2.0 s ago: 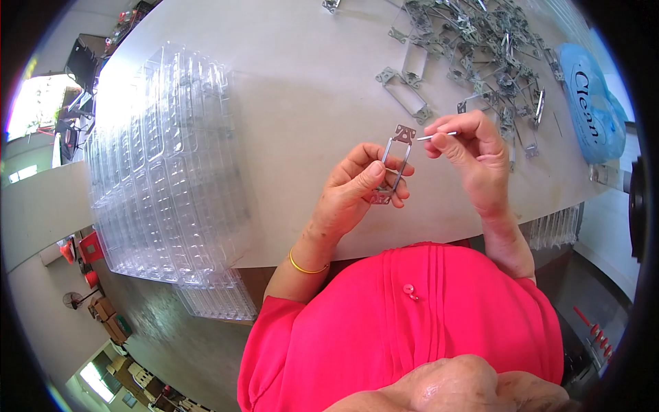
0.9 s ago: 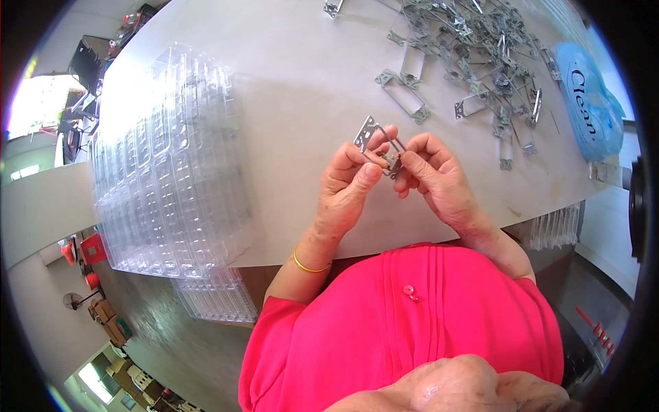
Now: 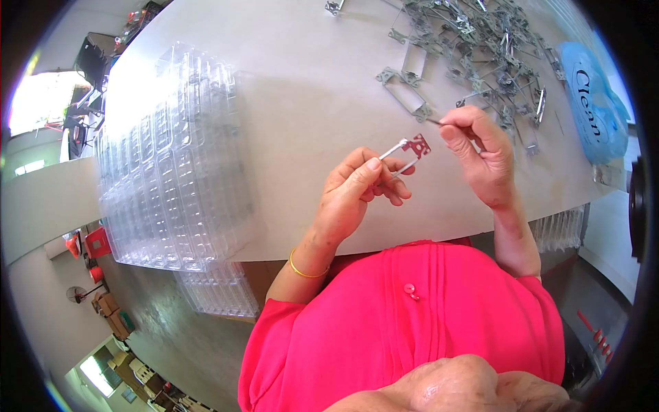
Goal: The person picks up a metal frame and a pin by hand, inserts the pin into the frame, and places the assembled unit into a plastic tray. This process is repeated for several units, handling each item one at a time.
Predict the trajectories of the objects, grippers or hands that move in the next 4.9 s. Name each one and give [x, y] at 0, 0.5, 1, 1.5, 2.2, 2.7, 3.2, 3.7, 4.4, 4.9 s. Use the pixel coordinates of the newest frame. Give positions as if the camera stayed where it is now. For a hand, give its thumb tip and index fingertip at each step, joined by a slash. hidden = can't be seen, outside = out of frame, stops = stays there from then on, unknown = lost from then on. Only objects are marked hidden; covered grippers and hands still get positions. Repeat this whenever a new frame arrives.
rectangular metal frame: [399, 160] [394, 154] [404, 162] [404, 164] [387, 168] [388, 164] [402, 172] [416, 215] [381, 163] [402, 164]
thin metal pin: [438, 123] [423, 137] [421, 138] [414, 141] [414, 146] [414, 150] [417, 159] [414, 155] [408, 149] [418, 153]
left hand: [375, 161]/[388, 179] [374, 164]/[391, 169] [392, 180]/[393, 188] [397, 169]/[397, 165] [364, 148]/[390, 157] [376, 156]/[390, 152] [396, 179]/[398, 167] [414, 226]/[411, 208] [367, 153]/[388, 153] [397, 178]/[390, 155]
right hand: [442, 135]/[447, 129] [437, 147]/[440, 148] [427, 150]/[410, 138] [421, 148]/[415, 150] [449, 127]/[443, 136] [422, 156]/[420, 160] [429, 153]/[407, 156] [426, 175]/[427, 180] [423, 159]/[433, 154] [420, 165]/[413, 173]

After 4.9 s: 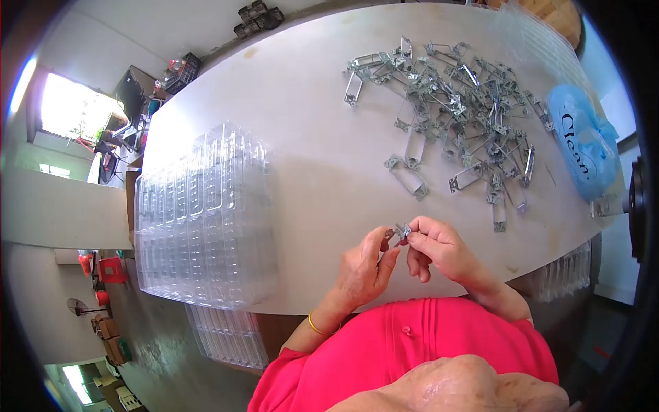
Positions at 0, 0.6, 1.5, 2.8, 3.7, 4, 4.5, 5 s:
rectangular metal frame: [398, 236] [410, 248] [383, 237] [140, 272] [151, 251] stops
thin metal pin: [410, 227] [419, 230] hidden [398, 258] stops
left hand: [395, 247]/[390, 229] [403, 259]/[404, 233] [387, 251]/[389, 255] [152, 285]/[152, 287] [156, 265]/[154, 266] [160, 262]/[156, 264] [160, 262]/[156, 264] [157, 261]/[156, 259]
right hand: [413, 236]/[408, 242] [423, 240]/[419, 233] [404, 274]/[402, 270] [408, 258]/[405, 257] [407, 256]/[405, 254] unknown

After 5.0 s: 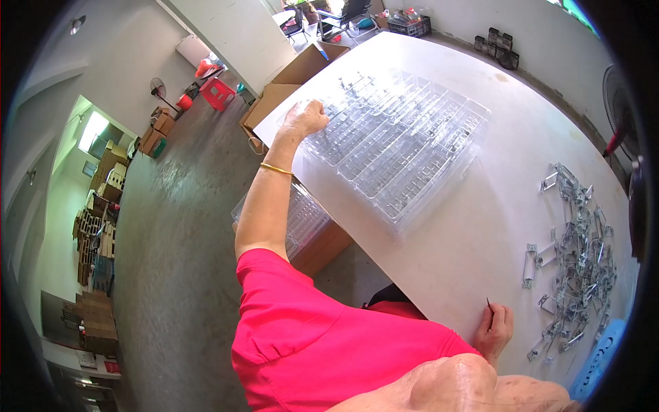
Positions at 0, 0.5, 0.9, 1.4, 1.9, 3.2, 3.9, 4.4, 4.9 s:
thin metal pin: [489, 305] [489, 305] [490, 305] [501, 304] [505, 323] [506, 319] [523, 308] [529, 294] [526, 292]
rectangular metal frame: [549, 181] [549, 181] [549, 181] [549, 181] [549, 181] [514, 278] [499, 283] [509, 296] [512, 289]
left hand: [326, 120]/[324, 117] [318, 121]/[321, 119] [323, 122]/[318, 119] [420, 169]/[423, 162] [544, 221]/[541, 210] [510, 266]/[505, 277] [495, 293]/[498, 277] [509, 284]/[506, 295] [505, 291]/[506, 293]
right hand: [492, 310]/[494, 307] [492, 310]/[494, 307] [494, 310]/[495, 307] [499, 315]/[505, 312] [504, 331]/[508, 325] [502, 324]/[506, 323] [520, 310]/[525, 308] [530, 299]/[538, 295] [527, 300]/[534, 300]

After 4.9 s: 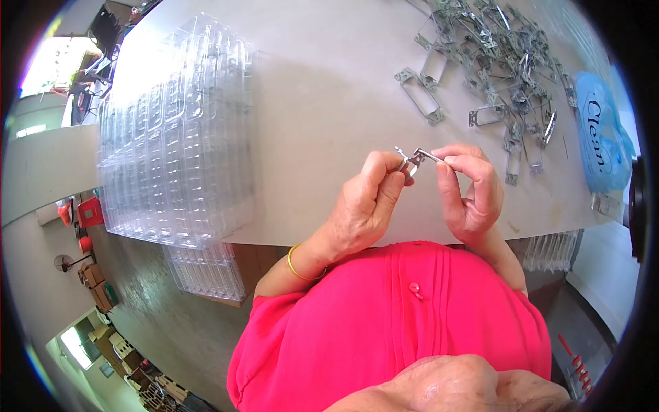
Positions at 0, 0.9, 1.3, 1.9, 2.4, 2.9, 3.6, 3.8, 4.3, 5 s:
thin metal pin: [431, 157] [426, 164] [426, 163] [448, 165] [428, 161] [439, 168] [454, 178] [466, 165] [446, 156] [427, 157]
rectangular metal frame: [409, 164] [418, 172] [416, 173] [403, 184] [420, 167] [430, 202] [445, 187] [440, 185] [410, 169] [414, 168]
left hand: [401, 175]/[407, 171] [402, 186]/[409, 178] [398, 190]/[407, 182] [396, 164]/[409, 175] [404, 182]/[413, 176] [403, 215]/[416, 208] [427, 203]/[430, 201] [427, 196]/[429, 200] [402, 154]/[413, 163] [416, 180]/[418, 177]
right hand: [442, 164]/[453, 161] [435, 175]/[424, 166] [435, 167]/[433, 167] [450, 168]/[459, 160] [438, 171]/[439, 165] [446, 188]/[429, 188] [456, 156]/[452, 159] [472, 143]/[466, 145] [457, 163]/[466, 154] [444, 166]/[440, 176]

